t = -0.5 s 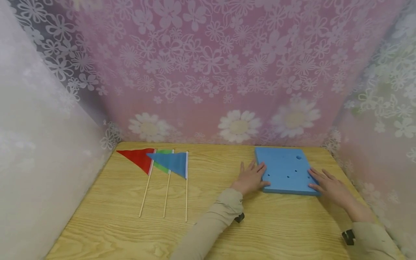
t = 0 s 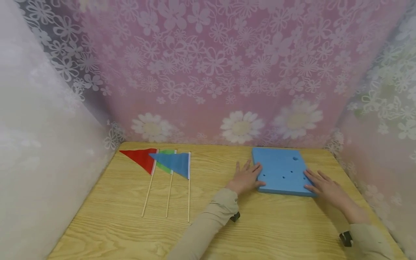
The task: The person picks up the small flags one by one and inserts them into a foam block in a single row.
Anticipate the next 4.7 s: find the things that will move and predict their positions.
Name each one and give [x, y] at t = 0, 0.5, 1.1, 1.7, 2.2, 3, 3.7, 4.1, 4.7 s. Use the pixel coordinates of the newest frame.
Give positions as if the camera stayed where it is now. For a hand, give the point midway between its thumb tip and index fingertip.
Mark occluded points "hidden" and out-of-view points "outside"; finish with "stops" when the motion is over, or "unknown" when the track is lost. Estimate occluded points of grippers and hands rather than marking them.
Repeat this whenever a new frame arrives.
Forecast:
blue foam block: [282, 170] [274, 172] [266, 172] [255, 173] [247, 174] [234, 175] [227, 178] stops
right hand: [307, 178] [299, 179] [291, 181] [280, 184] [272, 185] [260, 186] [253, 189] stops

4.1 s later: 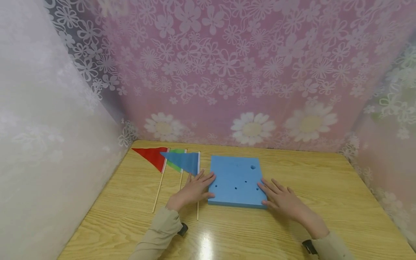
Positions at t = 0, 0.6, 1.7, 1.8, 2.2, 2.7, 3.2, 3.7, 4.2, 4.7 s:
blue flag on a stick: [198, 173] [198, 173] [200, 176] [201, 175] [199, 168] [209, 155] [231, 148] [258, 145] [262, 148] [263, 151]

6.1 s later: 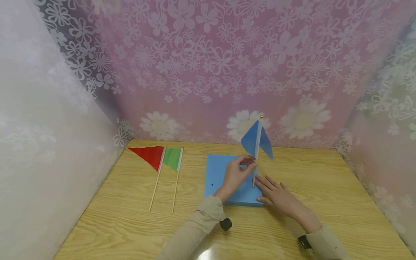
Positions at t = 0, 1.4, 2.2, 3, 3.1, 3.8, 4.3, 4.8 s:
green flag on a stick: [178, 171] [178, 171] [178, 172] [179, 164] [181, 162] [189, 147] [216, 140] [233, 143]
left hand: [259, 161] [186, 159] [182, 179] [184, 170] [185, 168] [196, 153] [222, 149] [238, 154]

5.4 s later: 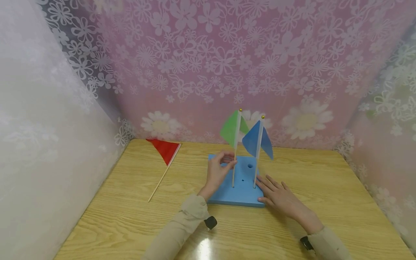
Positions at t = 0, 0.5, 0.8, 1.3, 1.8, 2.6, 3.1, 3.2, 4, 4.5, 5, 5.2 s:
red flag on a stick: [168, 166] [168, 166] [168, 166] [168, 166] [168, 166] [168, 166] [168, 166] [164, 169] [164, 166] [164, 156] [172, 147] [179, 142]
left hand: [241, 158] [240, 163] [241, 165] [243, 164] [233, 158] [182, 152] [168, 169] [167, 171] [166, 174] [170, 165] [180, 157] [187, 154]

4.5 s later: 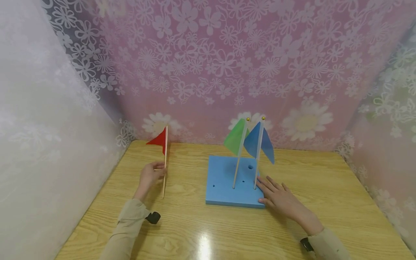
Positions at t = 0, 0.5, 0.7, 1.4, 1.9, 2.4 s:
red flag on a stick: [166, 156] [173, 147] [180, 143] [209, 143] [210, 145] [212, 148]
left hand: [170, 166] [181, 158] [188, 155] [216, 158] [217, 160] [219, 164]

